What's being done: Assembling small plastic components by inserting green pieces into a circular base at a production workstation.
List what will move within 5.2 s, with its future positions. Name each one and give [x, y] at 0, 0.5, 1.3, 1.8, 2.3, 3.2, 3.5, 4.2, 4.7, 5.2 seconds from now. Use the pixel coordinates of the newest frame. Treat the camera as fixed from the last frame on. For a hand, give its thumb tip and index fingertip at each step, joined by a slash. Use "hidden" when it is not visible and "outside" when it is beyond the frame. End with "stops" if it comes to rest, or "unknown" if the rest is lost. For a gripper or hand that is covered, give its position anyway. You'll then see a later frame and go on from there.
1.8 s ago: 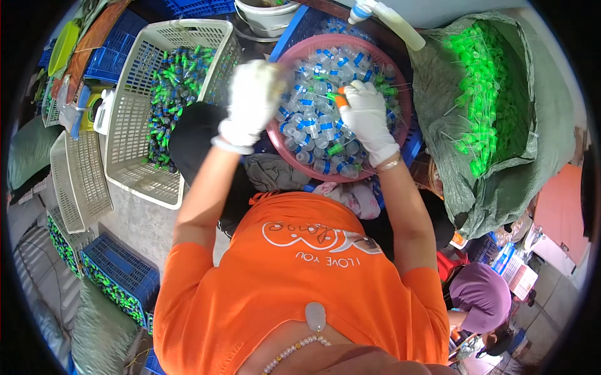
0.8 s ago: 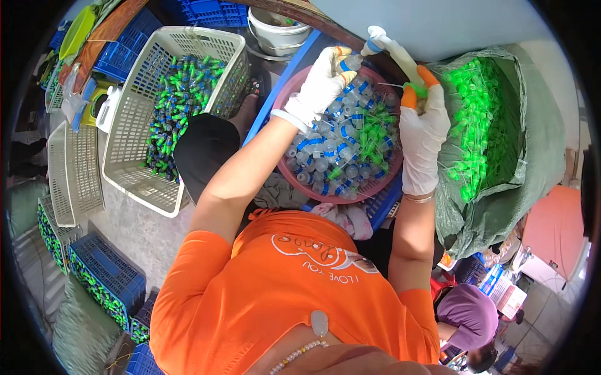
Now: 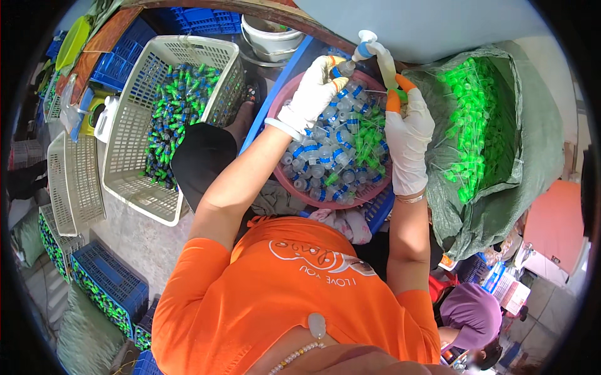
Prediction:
white tap lever: [387, 67] [406, 74] [406, 74] [406, 74] [406, 74] [406, 74] [406, 74] [387, 70] [387, 68] [400, 65]
small clear bottle with blue label: [343, 69] [348, 106] [343, 137] [337, 146] [328, 154] hidden hidden hidden hidden hidden
green cap with thin tube: [401, 96] [379, 110] [363, 138] [354, 147] [342, 154] hidden hidden hidden hidden hidden
small clear bottle with blue label: hidden hidden hidden hidden hidden [306, 115] [330, 72] [341, 68] [339, 69] [349, 114]
green cap with thin tube: hidden hidden hidden hidden hidden hidden [407, 111] [406, 97] [405, 96] [376, 120]
left hand: [347, 81]/[348, 66] [348, 119]/[353, 101] [344, 147]/[350, 126] [337, 153]/[344, 134] [331, 162]/[336, 142] [309, 120]/[311, 106] [332, 75]/[331, 63] [345, 79]/[346, 61] [343, 78]/[345, 62] [354, 130]/[360, 113]
right hand: [391, 94]/[397, 79] [371, 112]/[378, 99] [354, 142]/[360, 138] [357, 139]/[359, 148] [342, 150]/[338, 157] [354, 145]/[354, 135] [387, 108]/[399, 97] [396, 94]/[398, 82] [395, 93]/[399, 80] [366, 115]/[372, 112]

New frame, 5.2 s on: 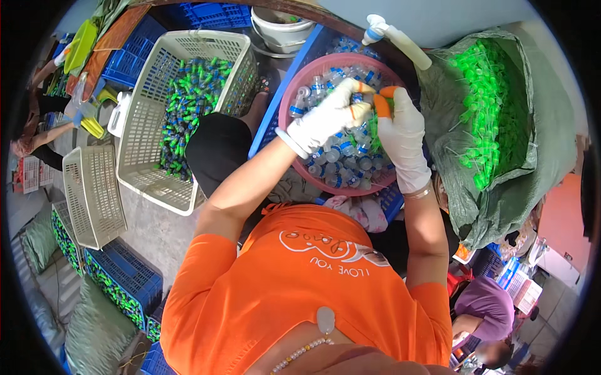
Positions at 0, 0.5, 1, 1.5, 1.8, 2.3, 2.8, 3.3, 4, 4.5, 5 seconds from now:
white tap lever: [410, 49] [410, 49] [410, 49] [410, 49] [410, 49] [402, 49] [397, 50] [402, 48] [409, 46] stops
small clear bottle with blue label: [362, 98] [361, 136] [219, 85] hidden hidden hidden hidden hidden hidden hidden hidden
green cap with thin tube: [389, 103] [376, 137] [230, 77] hidden hidden hidden hidden hidden hidden hidden hidden
small clear bottle with blue label: hidden hidden hidden hidden [337, 71] [355, 53] [353, 54] [352, 58] [373, 118] [360, 125] [348, 114]
green cap with thin tube: hidden hidden hidden hidden [400, 125] [419, 75] hidden hidden hidden [374, 125] [370, 119]
left hand: [367, 114]/[372, 97] [358, 143]/[366, 128] [242, 93]/[236, 77] [339, 83]/[341, 71] [346, 79]/[348, 61] [358, 63]/[358, 46] [359, 64]/[359, 49] [356, 69]/[356, 53] [372, 127]/[376, 108] [359, 133]/[366, 113] [355, 130]/[359, 111]
right hand: [378, 98]/[384, 95] [374, 135]/[374, 132] [328, 100]/[330, 91] [349, 127]/[351, 118] [394, 116]/[397, 105] [411, 71]/[415, 59] [406, 73]/[407, 61] [410, 73]/[415, 57] [379, 103]/[379, 90] [373, 123]/[370, 121] [369, 124]/[372, 111]

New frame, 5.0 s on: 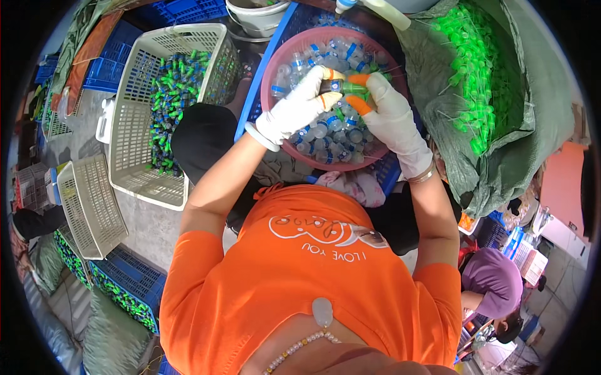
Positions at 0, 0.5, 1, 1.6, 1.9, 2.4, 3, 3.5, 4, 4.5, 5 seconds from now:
small clear bottle with blue label: hidden hidden hidden [327, 28] [333, 27] [331, 26] [328, 32] [349, 82] [330, 112] hidden hidden
green cap with thin tube: hidden hidden hidden hidden [408, 44] [402, 44] [405, 47] [376, 80] [351, 112] [217, 69] hidden
left hand: [341, 101]/[343, 82] [226, 75]/[219, 64] [342, 88]/[345, 74] [324, 33]/[324, 21] [338, 33]/[337, 21] [338, 33]/[336, 19] [336, 39]/[334, 25] [355, 95]/[356, 76] [331, 123]/[336, 105] [234, 89]/[234, 68] [305, 85]/[309, 70]
right hand: [354, 94]/[357, 81] [377, 101]/[379, 90] [356, 104]/[357, 88] [394, 57]/[391, 39] [397, 39]/[401, 17] [392, 42]/[392, 28] [392, 43]/[401, 21] [360, 78]/[367, 72] [352, 117]/[356, 110] [376, 99]/[382, 89] [364, 94]/[364, 86]

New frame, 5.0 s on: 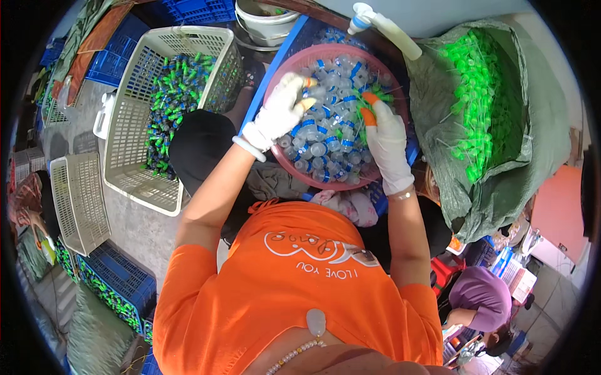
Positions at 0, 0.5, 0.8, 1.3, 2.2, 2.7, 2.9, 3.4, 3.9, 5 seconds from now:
small clear bottle with blue label: [306, 93] [342, 43] [341, 43] [341, 46] [350, 100] [351, 105] [346, 109] [341, 114] [337, 104] hidden
green cap with thin tube: [366, 105] [411, 64] [403, 68] [403, 68] [378, 102] [364, 105] [359, 109] [360, 115] [360, 109] hidden
left hand: [308, 101]/[314, 87] [348, 55]/[344, 37] [346, 57]/[345, 40] [346, 55]/[347, 40] [355, 107]/[358, 86] [347, 115]/[354, 98] [344, 119]/[349, 99] [344, 126]/[349, 104] [341, 119]/[346, 99] [316, 111]/[326, 98]
right hand: [366, 115]/[367, 108] [409, 63]/[413, 49] [399, 71]/[399, 54] [397, 70]/[399, 55] [365, 101]/[367, 95] [365, 103]/[360, 96] [362, 106]/[359, 99] [358, 120]/[358, 111] [359, 114]/[360, 98] [367, 126]/[371, 112]

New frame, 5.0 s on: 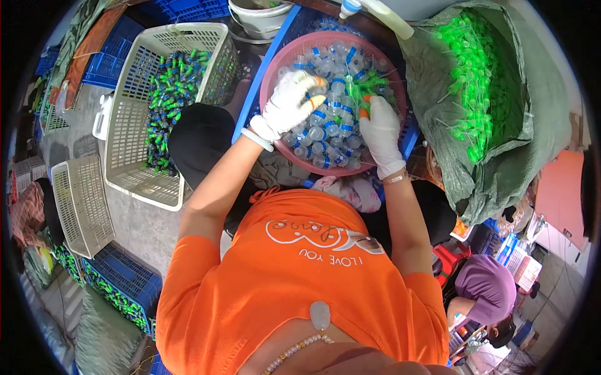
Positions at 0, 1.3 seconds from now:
white tap lever: [392, 19] [377, 25]
green cap with thin tube: [364, 105] [395, 53]
left hand: [311, 98]/[321, 85] [337, 41]/[335, 25]
right hand: [364, 111]/[367, 97] [386, 53]/[387, 41]

